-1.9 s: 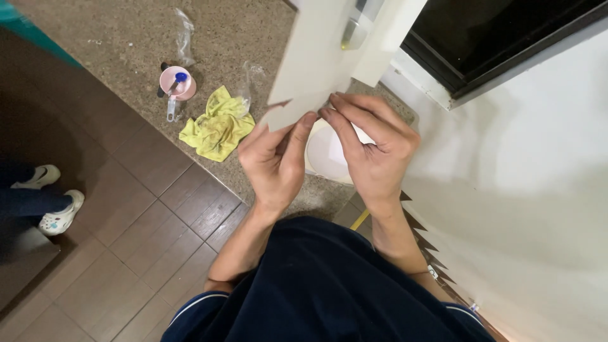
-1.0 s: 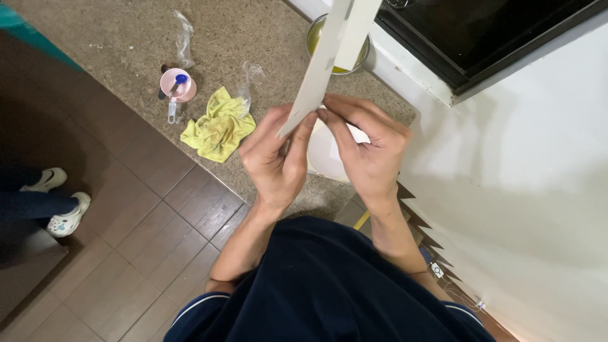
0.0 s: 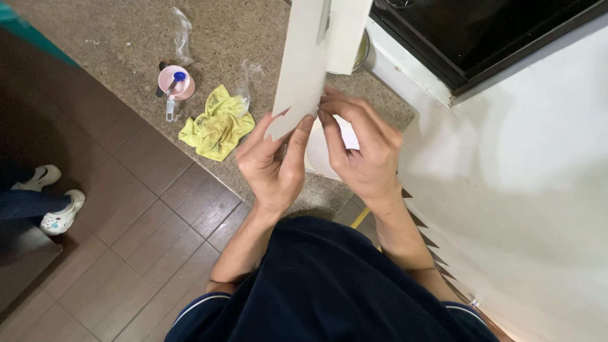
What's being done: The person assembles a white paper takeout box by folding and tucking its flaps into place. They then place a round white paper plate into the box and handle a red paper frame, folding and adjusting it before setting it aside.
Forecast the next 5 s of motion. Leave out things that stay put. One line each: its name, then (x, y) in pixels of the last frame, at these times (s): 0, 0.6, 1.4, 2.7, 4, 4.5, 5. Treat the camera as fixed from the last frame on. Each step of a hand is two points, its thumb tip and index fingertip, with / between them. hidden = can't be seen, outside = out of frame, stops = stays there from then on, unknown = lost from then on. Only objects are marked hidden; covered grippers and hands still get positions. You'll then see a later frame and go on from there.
red and white cardboard box lid with window: (321, 40) (347, 47) (331, 45) (324, 44) (346, 45) (393, 55) (355, 47)
left hand: (305, 120)/(307, 112) (317, 120)/(316, 118) (307, 125)/(307, 124) (301, 129)/(293, 140) (302, 132)/(293, 145) (310, 141)/(312, 122) (304, 132)/(300, 134)
right hand: (325, 108)/(317, 107) (322, 115)/(319, 115) (318, 112)/(318, 115) (324, 115)/(322, 109) (318, 111)/(321, 118) (323, 123)/(332, 117) (336, 109)/(337, 111)

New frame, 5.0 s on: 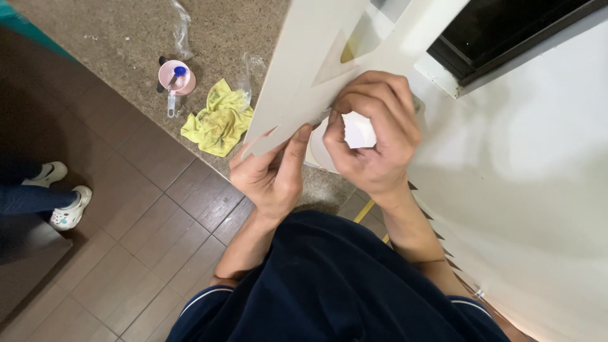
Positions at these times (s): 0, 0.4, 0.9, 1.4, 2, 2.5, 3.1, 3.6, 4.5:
red and white cardboard box lid with window: (356, 40) (328, 34) (293, 21) (310, 51) (354, 70) (348, 63) (352, 37) (370, 51) (355, 46)
left hand: (305, 130)/(300, 132) (282, 117)/(283, 122) (266, 93)/(243, 76) (337, 113)/(303, 58) (314, 110)/(320, 83) (338, 133)/(323, 86) (303, 124)/(306, 119) (307, 130)/(313, 126) (301, 116)/(306, 94)
right hand: (337, 106)/(339, 107) (347, 116)/(350, 120) (305, 145)/(297, 137) (353, 94)/(339, 105) (325, 114)/(323, 99) (342, 118)/(342, 102) (317, 117)/(314, 112) (315, 114)/(314, 118) (313, 108)/(316, 103)

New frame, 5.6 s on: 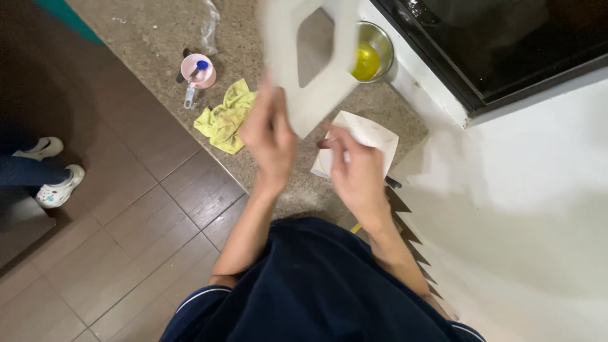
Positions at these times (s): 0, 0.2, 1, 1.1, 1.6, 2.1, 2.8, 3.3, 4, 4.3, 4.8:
red and white cardboard box lid with window: (313, 49) (339, 45) (370, 66) (348, 66) (349, 65) (389, 90) (371, 65) (316, 43) (365, 100) (386, 98) (369, 95)
left hand: (281, 95)/(276, 75) (323, 115)/(327, 93) (339, 119)/(341, 103) (320, 106)/(320, 90) (301, 95)/(299, 83) (329, 132)/(337, 97) (322, 124)/(304, 106) (303, 96)/(302, 88) (307, 127)/(314, 105) (302, 105)/(347, 102) (303, 104)/(300, 91)
right hand: (333, 140)/(321, 132) (341, 117)/(344, 89) (333, 111)/(339, 87) (323, 142)/(338, 98) (361, 135)/(358, 130) (364, 141)/(368, 135) (383, 118)/(386, 110) (381, 137)/(438, 120) (350, 153)/(358, 141) (359, 127)/(357, 120) (354, 142)/(369, 131)

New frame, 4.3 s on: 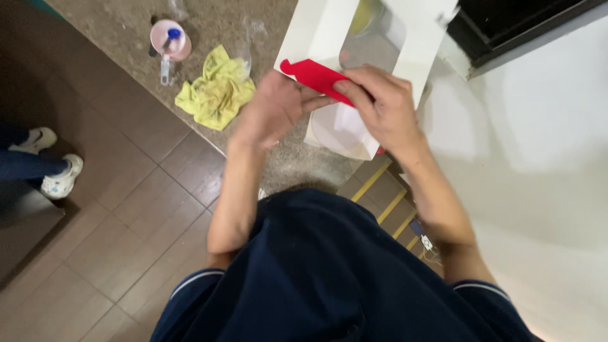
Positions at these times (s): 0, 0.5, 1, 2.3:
red and white cardboard box lid with window: (366, 48) (348, 46) (335, 37) (389, 64)
left hand: (269, 65)/(321, 56) (277, 65)/(272, 50) (280, 48)/(285, 36) (344, 100)/(352, 81)
right hand: (340, 85)/(337, 77) (333, 103)/(349, 89) (337, 128)/(324, 100) (353, 67)/(379, 32)

